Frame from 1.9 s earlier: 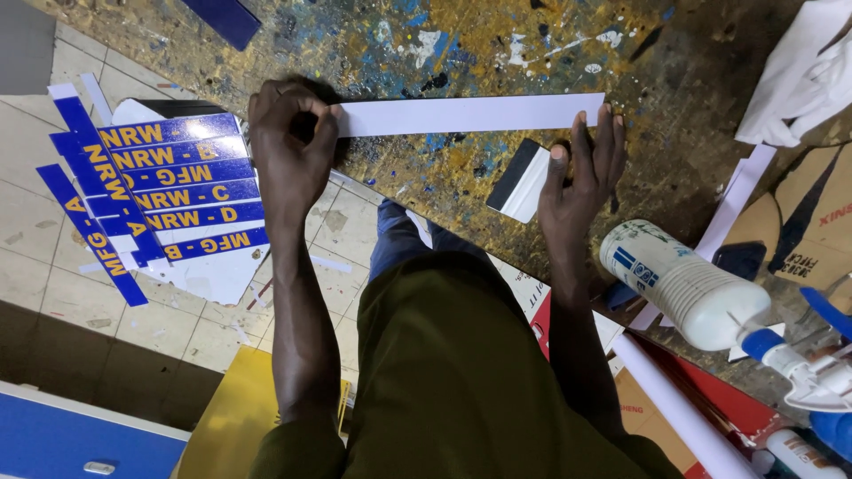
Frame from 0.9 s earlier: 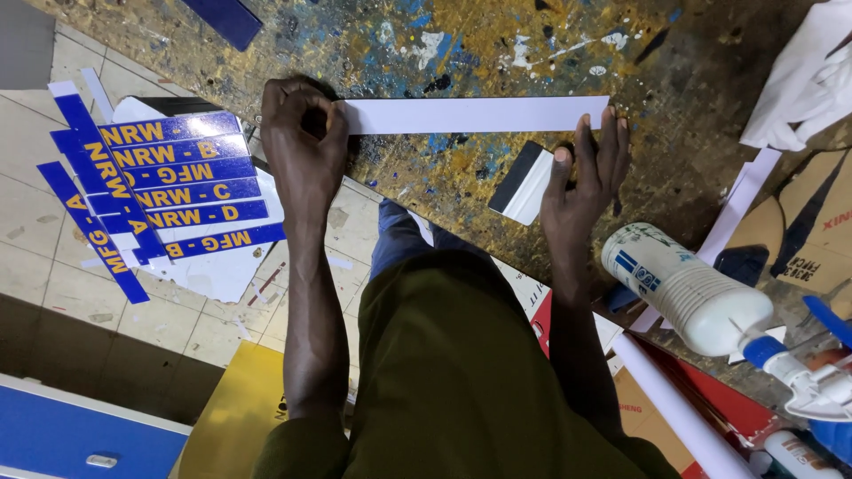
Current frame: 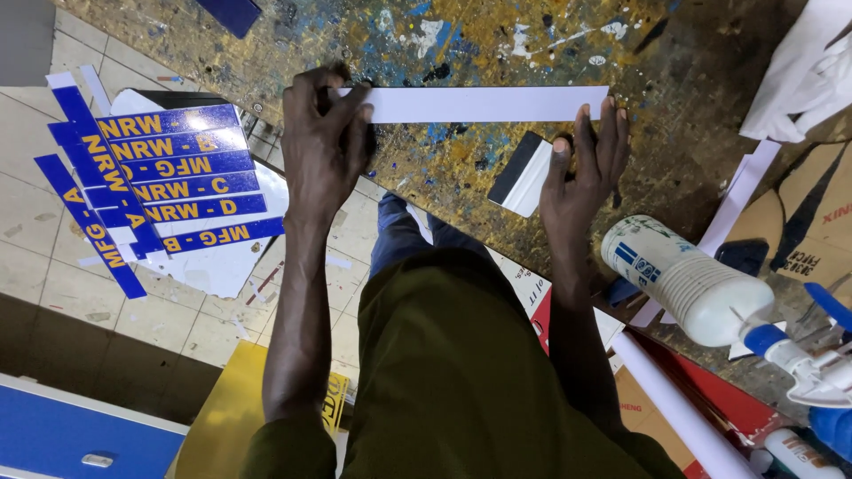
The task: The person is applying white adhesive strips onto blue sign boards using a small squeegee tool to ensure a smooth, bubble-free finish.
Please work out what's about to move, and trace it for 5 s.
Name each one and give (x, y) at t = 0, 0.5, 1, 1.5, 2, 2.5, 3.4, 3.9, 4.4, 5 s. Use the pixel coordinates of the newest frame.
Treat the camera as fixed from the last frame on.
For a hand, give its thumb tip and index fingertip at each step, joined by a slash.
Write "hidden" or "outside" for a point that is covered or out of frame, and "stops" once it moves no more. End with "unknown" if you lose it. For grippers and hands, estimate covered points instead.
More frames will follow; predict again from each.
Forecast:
white squeegee with black felt edge: (522, 174) (522, 174) (522, 174) (522, 174) (522, 174) (522, 174) (522, 174) (406, 104) (610, 109) (589, 86)
left hand: (366, 107)/(368, 85) (375, 117)/(372, 83) (397, 147)/(399, 96) (450, 172)/(446, 114) (457, 172)/(449, 115) (571, 277)/(577, 260) (412, 166)/(387, 108) (394, 155)/(382, 102) (388, 157)/(380, 101) (381, 146)/(380, 101)
right hand: (561, 143)/(581, 108) (560, 142)/(581, 106) (559, 145)/(582, 108) (554, 154)/(578, 114) (499, 180)/(529, 147) (622, 316)/(637, 309) (507, 181)/(605, 141) (391, 118)/(403, 104) (601, 110)/(623, 97) (578, 100)/(601, 82)

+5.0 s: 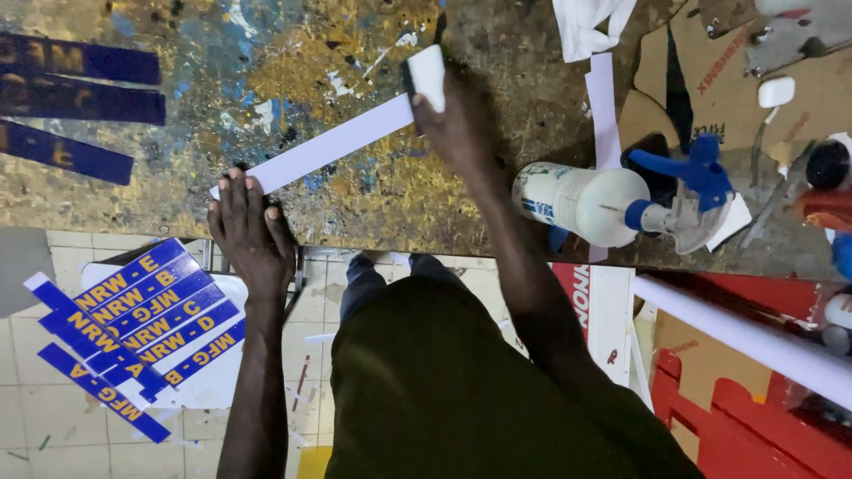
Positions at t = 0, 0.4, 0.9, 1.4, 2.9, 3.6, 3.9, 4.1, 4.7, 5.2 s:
white squeegee with black felt edge: (425, 85) (338, 123) (465, 83) (341, 134) (241, 167) (244, 174) (282, 193) (346, 195) (466, 196) (431, 205)
left hand: (270, 211)/(252, 178) (277, 209)/(256, 180) (269, 211)/(235, 183) (255, 216)/(239, 195) (253, 220)/(241, 206) (227, 235)/(182, 219) (304, 228)/(306, 239) (353, 227)/(353, 251) (463, 109)/(461, 144) (411, 84)/(360, 13)
right hand: (418, 100)/(432, 78) (335, 154)/(344, 110) (456, 89)/(474, 70) (322, 155)/(349, 122) (230, 189)/(250, 143) (228, 188)/(246, 146) (266, 192)/(276, 165) (336, 180)/(345, 148) (471, 188)/(473, 156) (443, 194)/(451, 156)

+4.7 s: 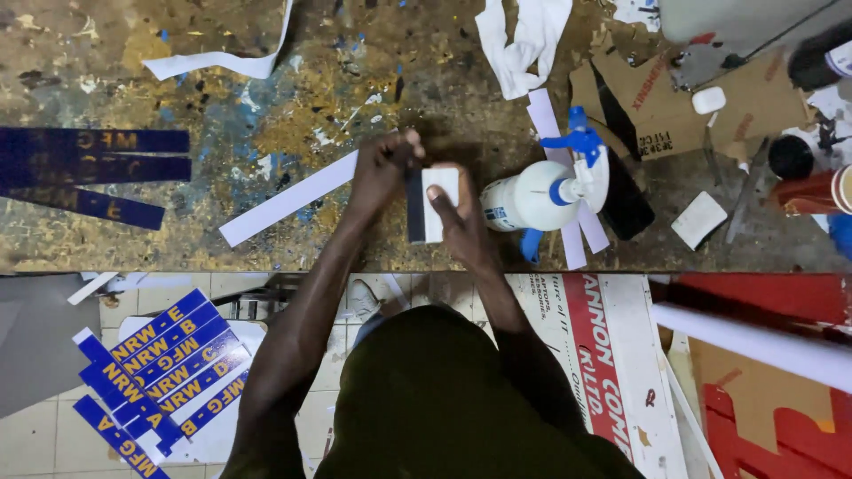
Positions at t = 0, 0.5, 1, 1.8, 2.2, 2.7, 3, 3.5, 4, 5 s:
white squeegee with black felt edge: (431, 204) (411, 225) (276, 195) (284, 204) (429, 120) (399, 137) (427, 140) (426, 188) (424, 229) (270, 201)
left hand: (413, 131)/(417, 159) (378, 126)/(333, 80) (299, 243)/(274, 213) (300, 237)/(269, 212) (292, 234)/(260, 207) (298, 236)/(265, 210) (310, 230)/(291, 205) (418, 197)/(422, 239) (315, 68)/(301, 60) (250, 247)/(258, 242)
right hand: (430, 193)/(433, 171) (415, 209)/(426, 184) (273, 217)/(273, 189) (290, 222)/(290, 185) (418, 116)/(444, 72) (394, 147)/(406, 107) (416, 123)/(435, 105) (426, 177)/(428, 143) (428, 216)/(447, 179) (256, 214)/(280, 187)

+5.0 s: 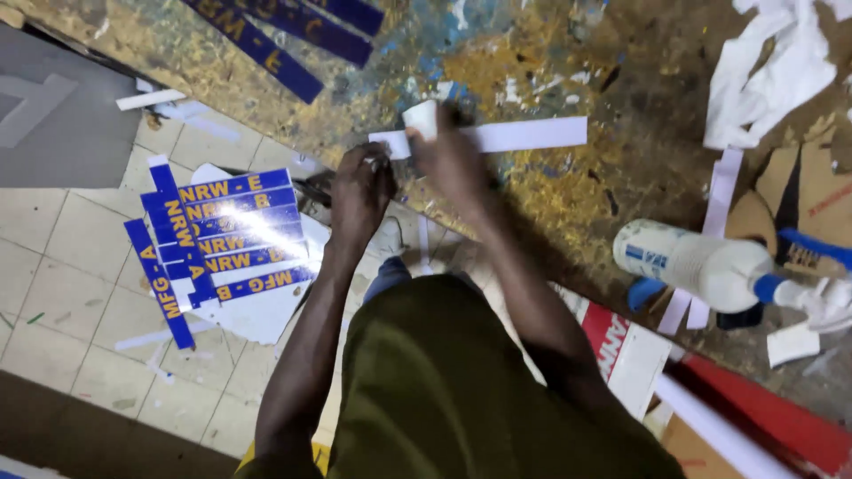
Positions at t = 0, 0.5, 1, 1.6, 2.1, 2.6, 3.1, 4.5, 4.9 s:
white squeegee with black felt edge: (421, 124) (430, 118) (477, 124) (403, 126) (418, 130) (491, 196) (522, 240) (575, 199) (575, 199)
crumpled white cloth: (769, 73) (769, 73) (769, 73) (769, 73) (769, 73) (769, 73) (769, 73) (769, 73) (740, 69)
left hand: (380, 161)/(388, 160) (376, 161)/(379, 157) (377, 163)/(378, 157) (373, 165)/(377, 159) (383, 181)/(395, 184) (470, 183)/(474, 215) (484, 250)/(477, 275) (622, 182)/(635, 163) (669, 114)/(680, 99)
right hand: (403, 131)/(435, 113) (419, 127)/(441, 97) (466, 115)/(497, 87) (393, 121)/(417, 89) (409, 118)/(432, 83) (491, 193)/(522, 151) (539, 242)/(543, 202) (613, 211)/(662, 183) (631, 203)/(681, 182)

